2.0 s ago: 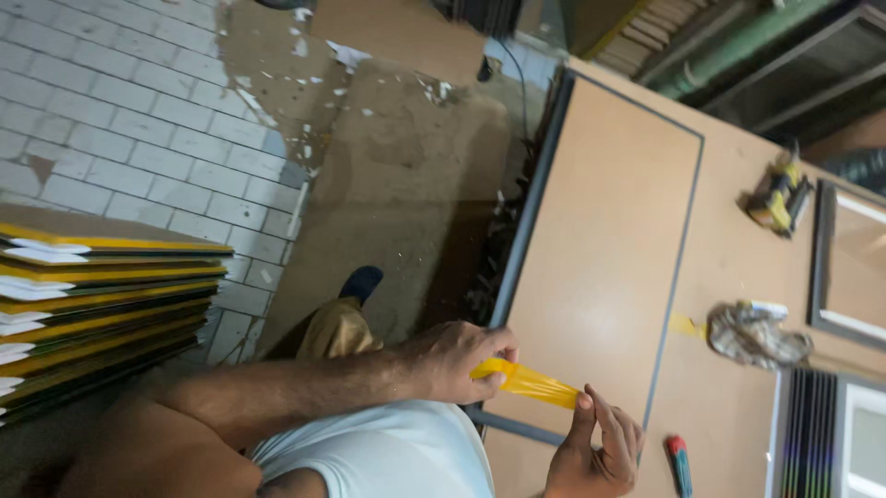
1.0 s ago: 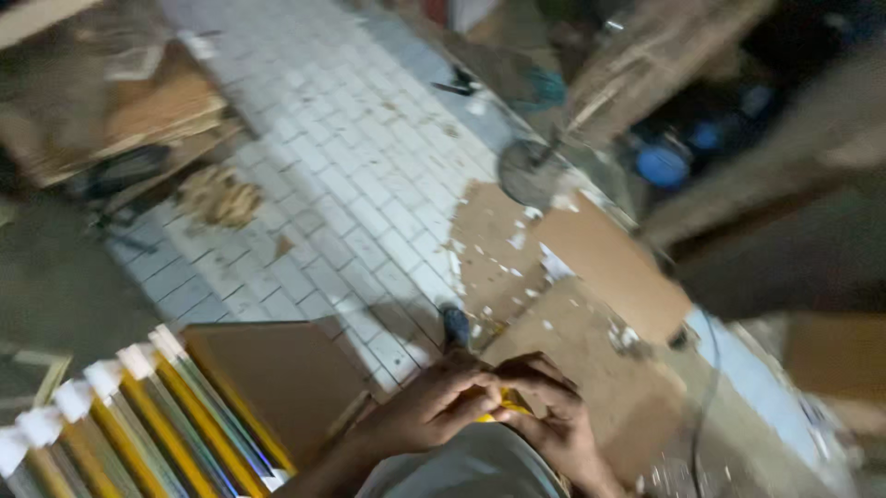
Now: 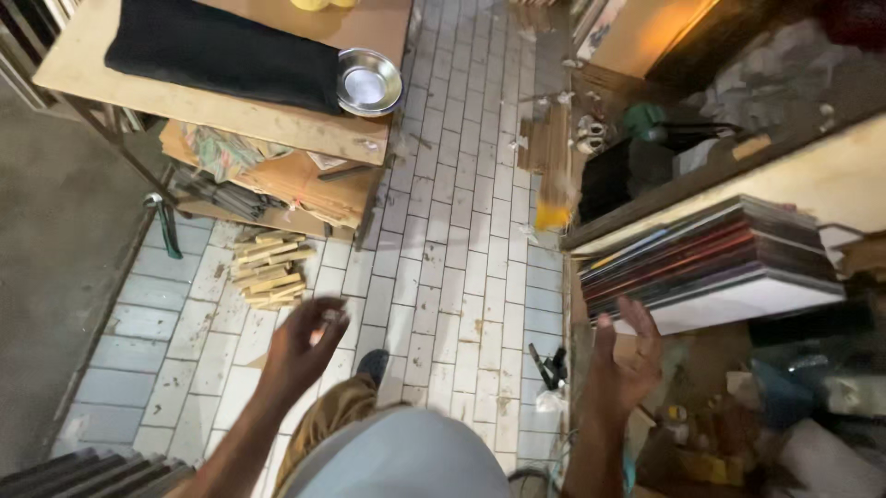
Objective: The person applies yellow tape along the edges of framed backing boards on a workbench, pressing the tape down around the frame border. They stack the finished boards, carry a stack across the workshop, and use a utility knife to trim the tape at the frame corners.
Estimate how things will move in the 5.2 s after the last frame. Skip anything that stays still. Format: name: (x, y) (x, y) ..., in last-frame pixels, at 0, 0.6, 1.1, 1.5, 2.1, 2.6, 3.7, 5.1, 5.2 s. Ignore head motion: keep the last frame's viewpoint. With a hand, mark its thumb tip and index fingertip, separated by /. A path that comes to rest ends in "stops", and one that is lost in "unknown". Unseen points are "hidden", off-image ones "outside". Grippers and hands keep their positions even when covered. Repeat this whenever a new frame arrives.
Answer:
yellow plastic bag: (321, 4) (321, 4) outside outside outside outside outside outside outside
roll of yellow tape: hidden hidden hidden outside outside outside outside (500, 60) (517, 97)
left hand: (347, 321)/(344, 303) outside outside outside outside outside outside (539, 44)/(520, 51) (557, 82)/(537, 88)
right hand: (587, 325)/(615, 310) (529, 69)/(529, 64) outside outside outside outside outside (484, 70)/(472, 89) (502, 107)/(492, 131)

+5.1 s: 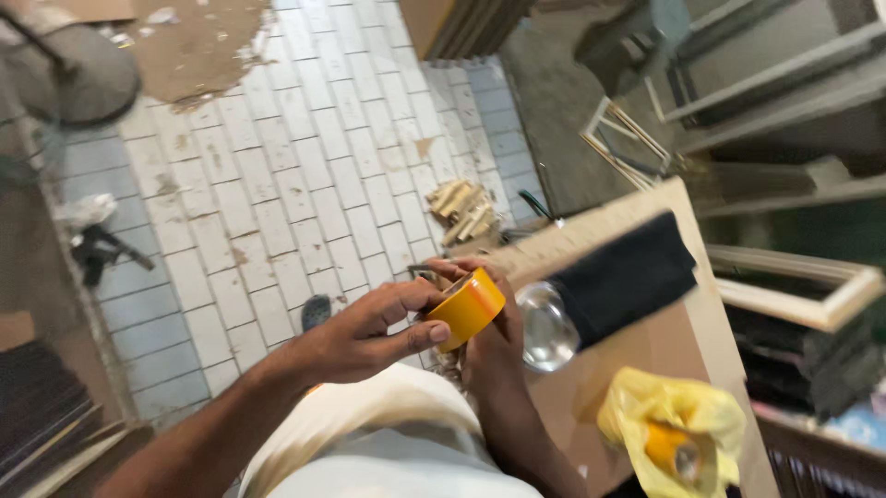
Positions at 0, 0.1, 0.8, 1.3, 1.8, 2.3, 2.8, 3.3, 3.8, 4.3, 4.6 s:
roll of yellow tape: (465, 308) (417, 268) (146, 11) outside outside outside outside outside outside outside outside
left hand: (443, 333)/(455, 322) (387, 288)/(405, 275) (141, 7)/(151, 28) outside outside outside outside outside outside outside outside
right hand: (470, 297)/(466, 269) (423, 257)/(413, 231) (161, 13)/outside outside outside outside outside outside outside outside outside

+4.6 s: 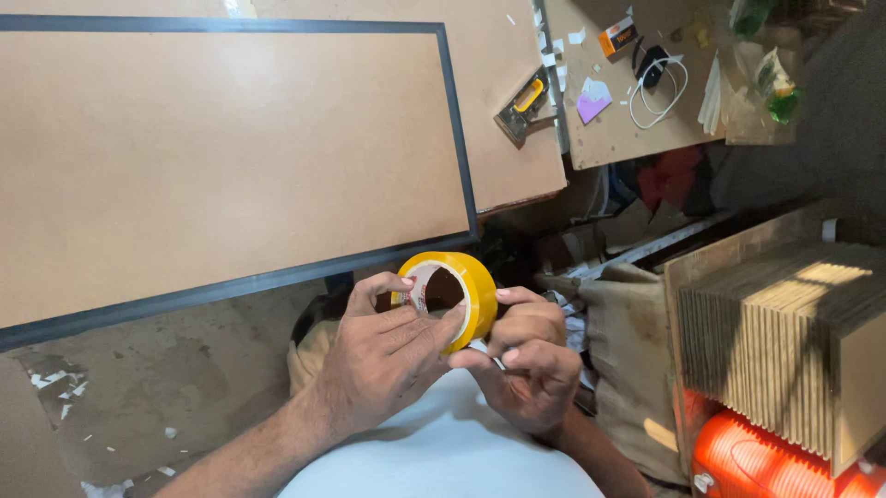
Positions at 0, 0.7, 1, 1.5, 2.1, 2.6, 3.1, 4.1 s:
roll of yellow tape: (447, 297) (439, 210) (514, 148) (565, 134) (572, 124) (560, 143) (517, 191) (492, 201)
dark-framed brown backing board: (228, 163) (228, 163) (228, 163) (228, 163) (228, 163) (228, 163) (279, 165) (335, 114)
left hand: (464, 356)/(468, 311) (487, 262)/(473, 211) (567, 184)/(538, 142) (617, 150)/(594, 119) (623, 142)/(594, 111) (575, 151)/(556, 131) (518, 173)/(506, 179) (500, 181)/(477, 185)
right hand: (454, 362)/(519, 346) (482, 211)/(488, 197) (549, 160)/(552, 128) (600, 129)/(604, 112) (604, 101)/(606, 88) (601, 108)/(601, 92) (458, 161)/(443, 149) (458, 57)/(458, 57)

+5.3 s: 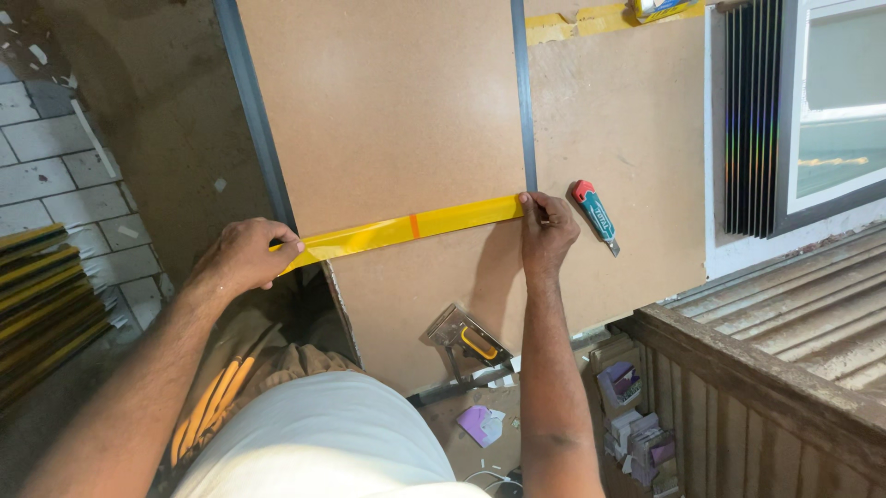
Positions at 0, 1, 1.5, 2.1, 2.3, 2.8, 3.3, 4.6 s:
roll of yellow tape: (281, 257) (278, 250) (284, 251) (296, 275) (312, 285) (308, 285) (309, 282) (318, 229)
teal and red utility knife: (595, 214) (595, 214) (595, 214) (580, 232) (555, 260) (360, 290) (371, 331) (399, 180)
dark-framed brown backing board: (388, 111) (388, 111) (388, 111) (388, 111) (388, 111) (388, 111) (388, 111) (410, 133)
left hand: (301, 248)/(293, 252) (301, 237)/(288, 250) (308, 238)/(296, 247) (328, 253)/(321, 251) (339, 262)/(325, 264) (324, 253)/(324, 253) (320, 252)/(322, 259) (344, 266)/(352, 243)
right hand: (523, 197)/(530, 197) (516, 194)/(539, 179) (407, 259)/(445, 204) (561, 225)/(588, 240) (551, 251)/(542, 253) (346, 315)/(353, 280) (354, 343)/(364, 325) (535, 215)/(521, 192)

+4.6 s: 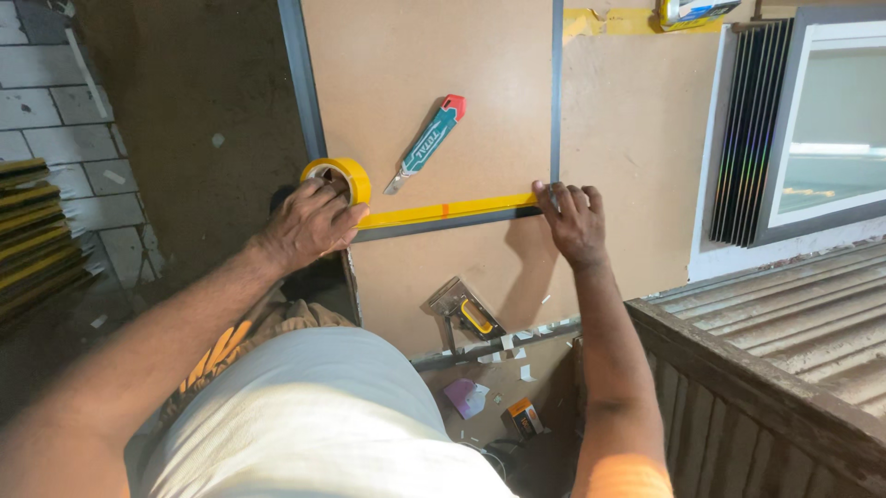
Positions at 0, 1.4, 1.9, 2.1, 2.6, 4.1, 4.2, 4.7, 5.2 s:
roll of yellow tape: (335, 184) (344, 184) (369, 173) (367, 173) (233, 181) outside outside outside outside
dark-framed brown backing board: (432, 104) outside outside stops
left hand: (354, 225)/(367, 201) (335, 234)/(363, 213) (335, 206)/(377, 210) (327, 218)/(360, 211) (196, 201)/(251, 212) outside outside outside outside
right hand: (541, 198)/(532, 174) (534, 202)/(517, 218) (341, 229)/(333, 244) (255, 251)/(247, 263) (235, 205)/(260, 208) (321, 236)/(320, 241) (323, 233)/(322, 238) (322, 197)/(342, 224) (292, 195)/(343, 230)

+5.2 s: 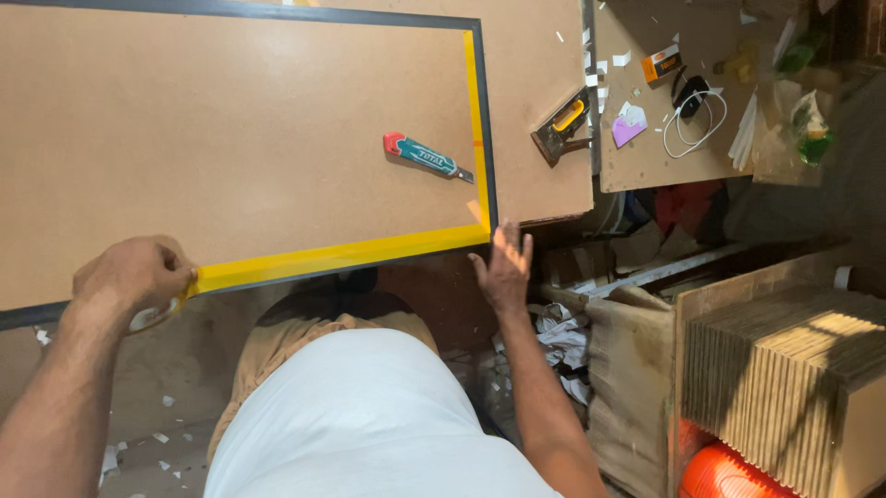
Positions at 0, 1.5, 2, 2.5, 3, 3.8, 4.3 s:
roll of yellow tape: (161, 304) outside outside outside outside stops
teal and red utility knife: (425, 156) (425, 156) (425, 156) (425, 156) (425, 156) (410, 163) (74, 261)
left hand: (192, 274)/(180, 272) outside outside outside outside outside outside
right hand: (461, 246)/(494, 209) (313, 267)/(360, 205) (305, 273)/(350, 203) (264, 282)/(283, 220) (24, 341)/outside (360, 150)/(399, 146) (12, 300)/(32, 248)

